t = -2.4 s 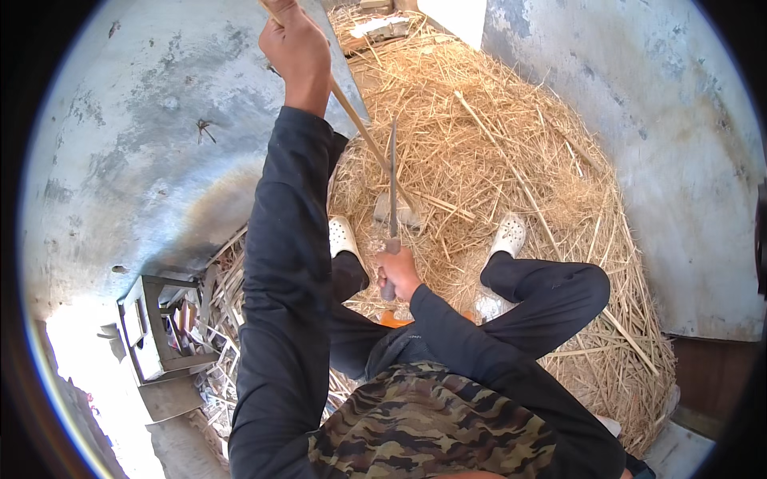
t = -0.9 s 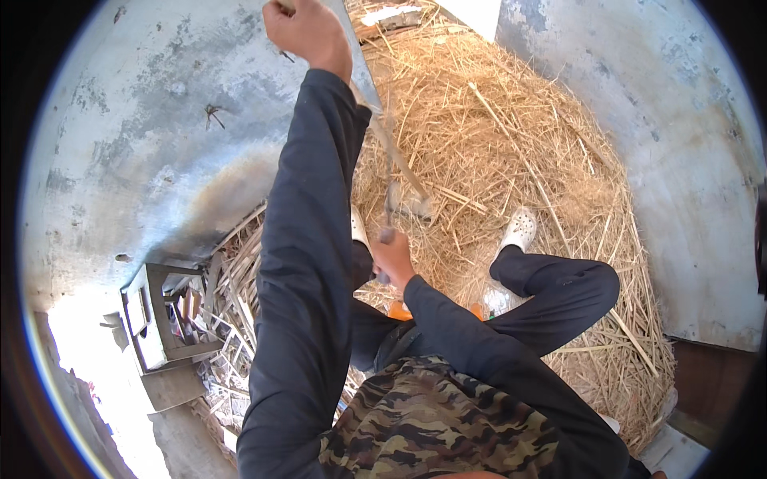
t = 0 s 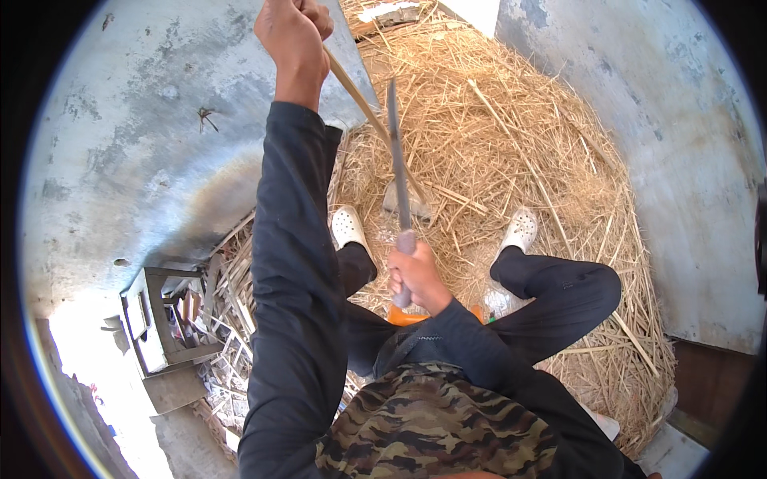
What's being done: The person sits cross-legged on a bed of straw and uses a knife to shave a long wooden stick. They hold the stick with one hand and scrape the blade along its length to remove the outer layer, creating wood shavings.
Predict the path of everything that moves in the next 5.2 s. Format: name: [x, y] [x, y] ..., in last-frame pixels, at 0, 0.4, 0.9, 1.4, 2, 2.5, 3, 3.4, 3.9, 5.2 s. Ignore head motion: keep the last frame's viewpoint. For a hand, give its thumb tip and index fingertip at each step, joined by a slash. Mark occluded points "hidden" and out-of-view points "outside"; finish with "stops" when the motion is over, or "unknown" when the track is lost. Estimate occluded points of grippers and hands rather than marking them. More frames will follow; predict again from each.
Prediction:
long wooden stick: [363, 105] [357, 112] [382, 113] [360, 116] [337, 115] [347, 103] [368, 100] [348, 98] [317, 120] [396, 91]
long knife with gray handle: [401, 195] [434, 162] [415, 196] [406, 212] [424, 175] [438, 142] [430, 176] [416, 216] [392, 202] [412, 167]
left hand: outside/[286, 10] outside/[279, 17] outside outside/[307, 5] outside/[265, 25] outside/[283, 19] outside/[316, 11] outside/[282, 20] [190, 64]/[227, 71] outside
right hand: [388, 255]/[395, 254] [403, 241]/[412, 242] [396, 255]/[402, 253] [391, 269]/[395, 268] [404, 243]/[412, 242] [409, 220]/[417, 221] [401, 240]/[409, 240] [394, 259]/[398, 262] [378, 255]/[383, 254] [394, 233]/[400, 235]

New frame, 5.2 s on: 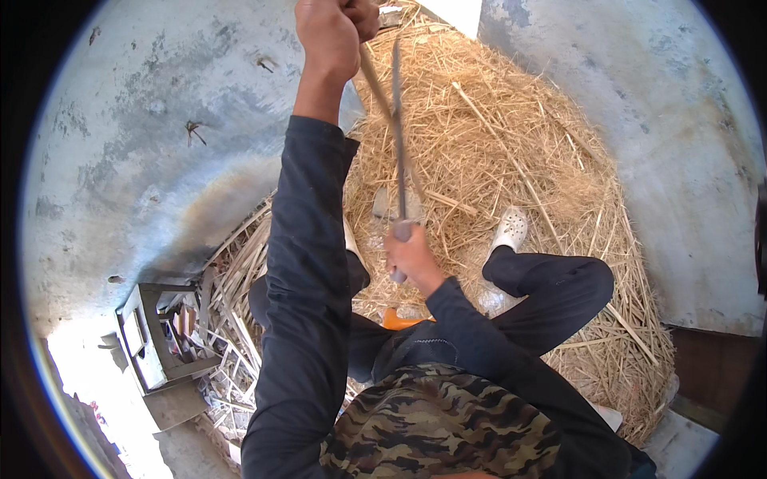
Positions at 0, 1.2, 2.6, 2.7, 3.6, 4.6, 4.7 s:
long wooden stick: [381, 101] [363, 116] [343, 109] [349, 103] [357, 113] [349, 106] [347, 101]
long knife with gray handle: [400, 174] [376, 168] [420, 219] [410, 215] [379, 184] [384, 171] [373, 158]
left hand: outside/[330, 11] outside/[281, 21] [227, 8]/[256, 31] outside/[269, 18] [229, 4]/[279, 22] [222, 11]/[267, 30] [219, 13]/[268, 32]
right hand: [385, 240]/[391, 241] [372, 236]/[376, 240] [409, 253]/[414, 253] [401, 252]/[407, 251] [367, 235]/[372, 238] [373, 226]/[380, 229] [368, 216]/[375, 219]

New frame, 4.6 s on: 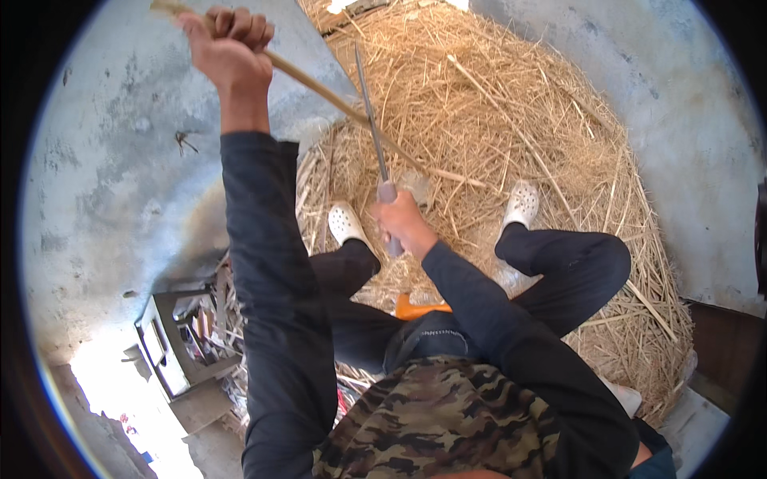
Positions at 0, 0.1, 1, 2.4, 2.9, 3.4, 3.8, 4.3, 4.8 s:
long wooden stick: [326, 93] [323, 89] [313, 84] [324, 95] [302, 101] [330, 87] [336, 85] [323, 91] [321, 92]
long knife with gray handle: [380, 156] [367, 143] [356, 131] [383, 157] [354, 148] [370, 154] [377, 157] [413, 188] [427, 196]
left hand: [173, 24]/[225, 31] [170, 26]/[226, 32] [181, 16]/[236, 27] [180, 21]/[223, 33] [161, 56]/[200, 60] [186, 15]/[235, 27] [198, 4]/[242, 19] [191, 12]/[229, 32] [180, 23]/[222, 39]
right hand: [374, 215]/[381, 217] [367, 205]/[375, 207] [362, 198]/[366, 192] [374, 208]/[378, 209] [356, 201]/[359, 203] [375, 206]/[378, 200] [380, 209]/[381, 203] [403, 222]/[405, 224] [425, 231]/[426, 230]

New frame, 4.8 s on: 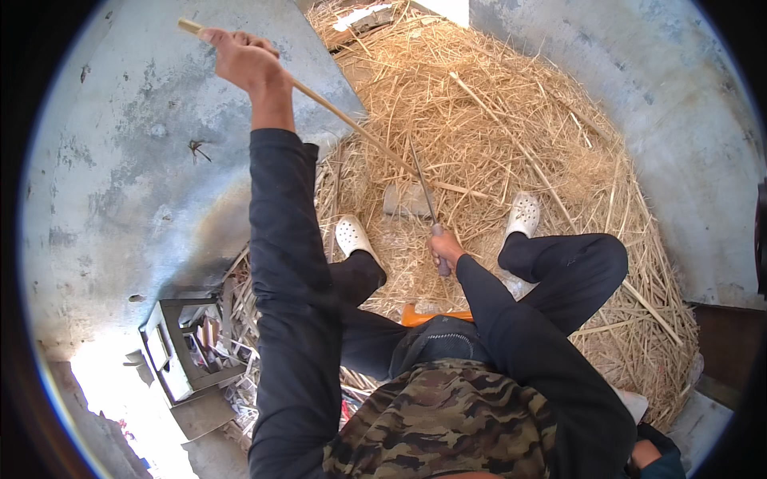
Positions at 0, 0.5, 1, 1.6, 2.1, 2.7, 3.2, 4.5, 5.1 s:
long wooden stick: [331, 108] [333, 110] [331, 111] [335, 108] [341, 108] [329, 110] [319, 122] [345, 101] [312, 131]
long knife with gray handle: [430, 208] [442, 227] [390, 186] [400, 183] [405, 193] [425, 220] [415, 215] [414, 191] [350, 178]
left hand: [202, 39]/[240, 56] [197, 45]/[232, 56] [184, 53]/[236, 59] [196, 43]/[242, 52] [200, 36]/[252, 42] [192, 49]/[234, 56] [177, 74]/[221, 79] [203, 28]/[247, 44] [157, 111]/[206, 109]
right hand: [428, 242]/[430, 241] [440, 258]/[441, 259] [383, 224]/[388, 226] [394, 223]/[397, 225] [405, 239]/[409, 240] [423, 254]/[426, 257] [412, 256]/[415, 256] [409, 239]/[413, 240] [351, 229]/[352, 228]

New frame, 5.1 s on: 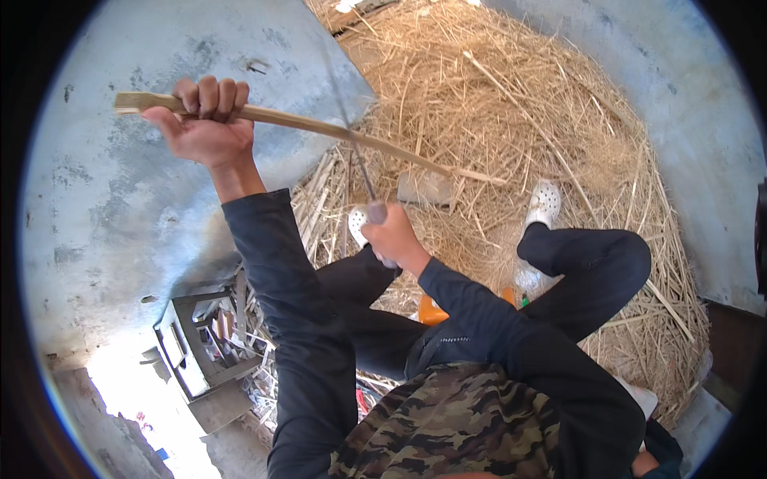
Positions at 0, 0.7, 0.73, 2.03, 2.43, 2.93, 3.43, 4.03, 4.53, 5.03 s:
long wooden stick: [316, 127] [319, 122] [319, 123] [351, 101] [350, 97] [346, 98] [349, 92] [344, 99] [350, 88] [341, 111]
long knife with gray handle: [363, 170] [404, 172] [408, 185] [393, 148] [376, 135] [415, 176] [444, 191] [429, 186] [433, 204] [461, 220]
left hand: [136, 124]/[192, 112] [141, 104]/[209, 94] [143, 107]/[209, 97] [170, 42]/[249, 42] [167, 42]/[241, 52] [172, 39]/[243, 40] [180, 31]/[241, 32] [171, 42]/[223, 41] [185, 22]/[235, 29] [166, 54]/[212, 60]
right hand: [365, 226]/[367, 224] [408, 232]/[410, 228] [407, 236]/[409, 233] [398, 218]/[402, 219] [392, 207]/[395, 207] [404, 214]/[405, 206] [429, 224]/[429, 225] [431, 234]/[435, 236] [441, 245]/[443, 246] [452, 250]/[455, 254]

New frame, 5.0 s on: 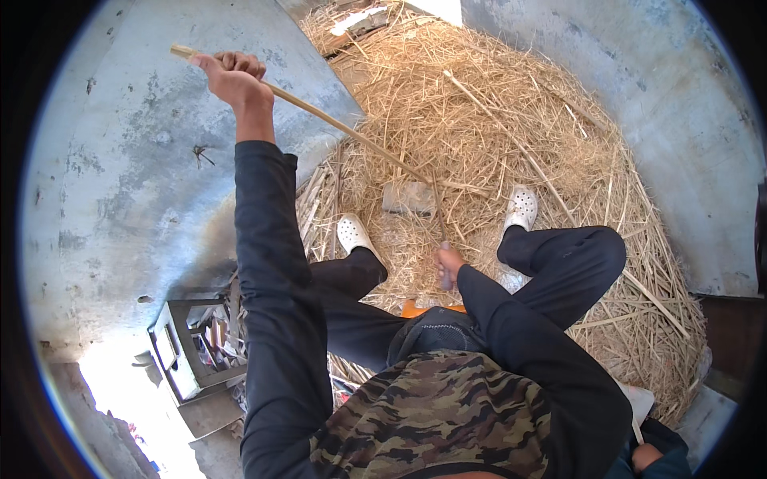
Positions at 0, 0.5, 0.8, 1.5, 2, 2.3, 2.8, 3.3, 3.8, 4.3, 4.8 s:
long wooden stick: [326, 117] [299, 182] [265, 230] [370, 196] [402, 172] [451, 104] [407, 143] [345, 141] [278, 159] [277, 136] [357, 103]
long knife with gray handle: [441, 225] [461, 211] [468, 178] [553, 119] [560, 89] [605, 55] [489, 24] [556, 112] [592, 171] [553, 138] [574, 88]
left hand: [190, 62]/[225, 72] [216, 173]/[235, 180] [138, 302]/[162, 305] [225, 285]/[252, 288] [291, 257]/[306, 255] [358, 240]/[375, 235] [403, 72]/[406, 43] [264, 67]/[285, 60] [196, 90]/[221, 78] [225, 56]/[257, 31] [382, 69]/[401, 98]
right hand: [434, 253]/[436, 257] [447, 244]/[451, 246] [448, 214]/[441, 220] [482, 128]/[495, 142] [480, 111]/[481, 111] [471, 86]/[462, 86] [412, 128]/[409, 130] [452, 148]/[450, 155] [547, 189]/[547, 186] [530, 204]/[540, 187] [506, 181]/[507, 158]

